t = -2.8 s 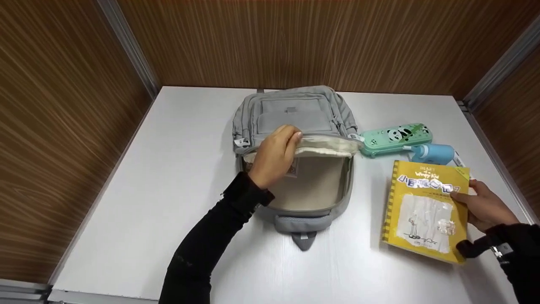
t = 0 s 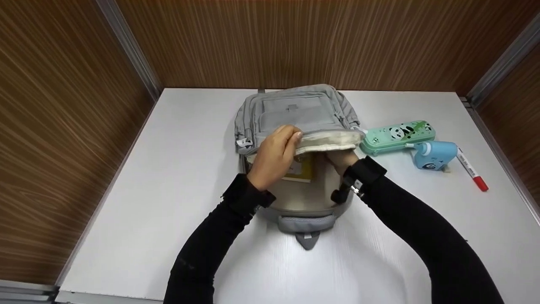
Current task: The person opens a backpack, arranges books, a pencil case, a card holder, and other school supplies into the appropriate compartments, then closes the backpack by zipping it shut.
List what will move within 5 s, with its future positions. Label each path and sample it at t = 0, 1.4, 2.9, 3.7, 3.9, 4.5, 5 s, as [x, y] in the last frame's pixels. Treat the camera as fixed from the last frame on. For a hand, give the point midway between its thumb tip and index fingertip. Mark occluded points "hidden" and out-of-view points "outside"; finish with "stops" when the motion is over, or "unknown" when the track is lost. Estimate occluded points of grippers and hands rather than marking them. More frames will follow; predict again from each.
gray backpack: [298, 152] [298, 151] [281, 147] [276, 145] [277, 145] [270, 147] [269, 149]
left hand: [306, 136] [287, 158] [288, 178] [273, 148] [274, 151] [270, 157] [270, 161]
right hand: [324, 136] [331, 175] [339, 176] [297, 198] [299, 197] [316, 184] [325, 172]

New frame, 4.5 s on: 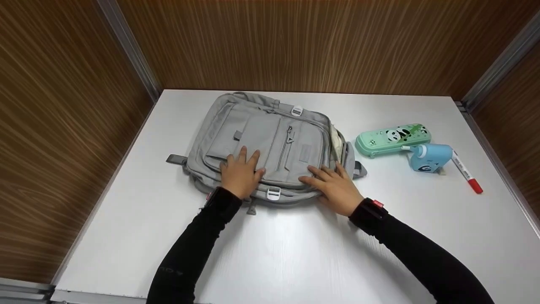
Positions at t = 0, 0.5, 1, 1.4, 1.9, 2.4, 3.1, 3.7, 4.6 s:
gray backpack: [267, 148] [266, 150] [266, 150] [266, 150] [266, 151] [265, 150] [265, 149] [262, 145] [257, 141]
left hand: [267, 158] [267, 162] [267, 165] [268, 166] [268, 168] [273, 179] [265, 182] [256, 178] [257, 168]
right hand: [313, 186] [321, 174] [307, 183] [283, 213] [273, 211] [284, 205] [300, 200] [323, 195] [337, 186]

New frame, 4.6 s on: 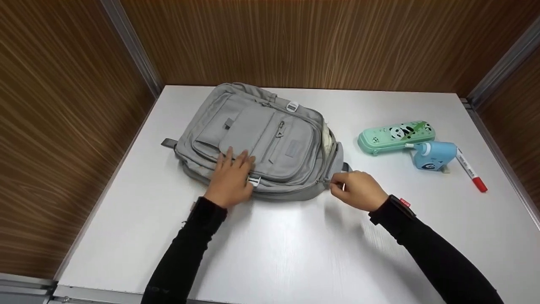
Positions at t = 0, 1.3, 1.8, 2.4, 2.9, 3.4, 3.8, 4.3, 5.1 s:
gray backpack: [257, 140] [254, 142] [254, 145] [257, 146] [258, 147] [258, 146] [257, 149] [255, 152] [255, 154]
left hand: [258, 167] [299, 193] [271, 197] [238, 192] [234, 185] [298, 194] [285, 202] [258, 206] [221, 208]
right hand: [339, 186] [340, 181] [346, 179] [341, 182] [331, 198] [328, 198] [329, 191] [331, 188] [323, 192]

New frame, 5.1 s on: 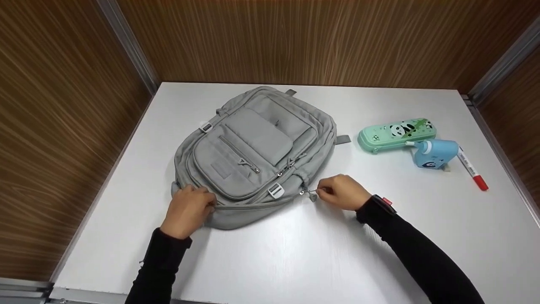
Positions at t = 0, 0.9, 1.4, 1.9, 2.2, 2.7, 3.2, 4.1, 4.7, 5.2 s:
gray backpack: [254, 153] [254, 153] [255, 152] [256, 152] [255, 153] [255, 152] [257, 151] [263, 149] [264, 148] [268, 146]
left hand: [219, 208] [229, 198] [236, 199] unknown
right hand: [323, 192] [316, 156] [310, 152] [310, 155] [309, 156] [312, 160] [305, 172] [291, 194] [312, 184] [316, 189]

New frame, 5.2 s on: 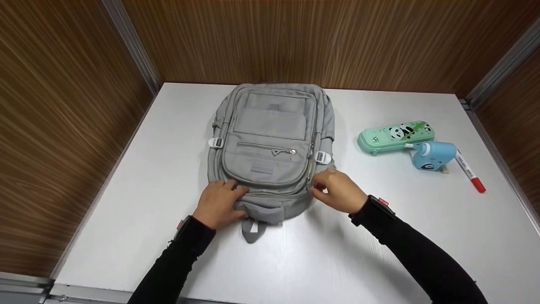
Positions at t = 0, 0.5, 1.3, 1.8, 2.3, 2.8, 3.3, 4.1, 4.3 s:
gray backpack: [271, 148] [276, 146] [284, 144] stops
left hand: [252, 199] [271, 203] [303, 203] [265, 195] [274, 195] [293, 199] [316, 190] [242, 164] [243, 165]
right hand: [317, 189] [316, 187] [315, 190] [332, 183] [327, 183] [326, 189] [326, 195] [340, 188] [338, 193]

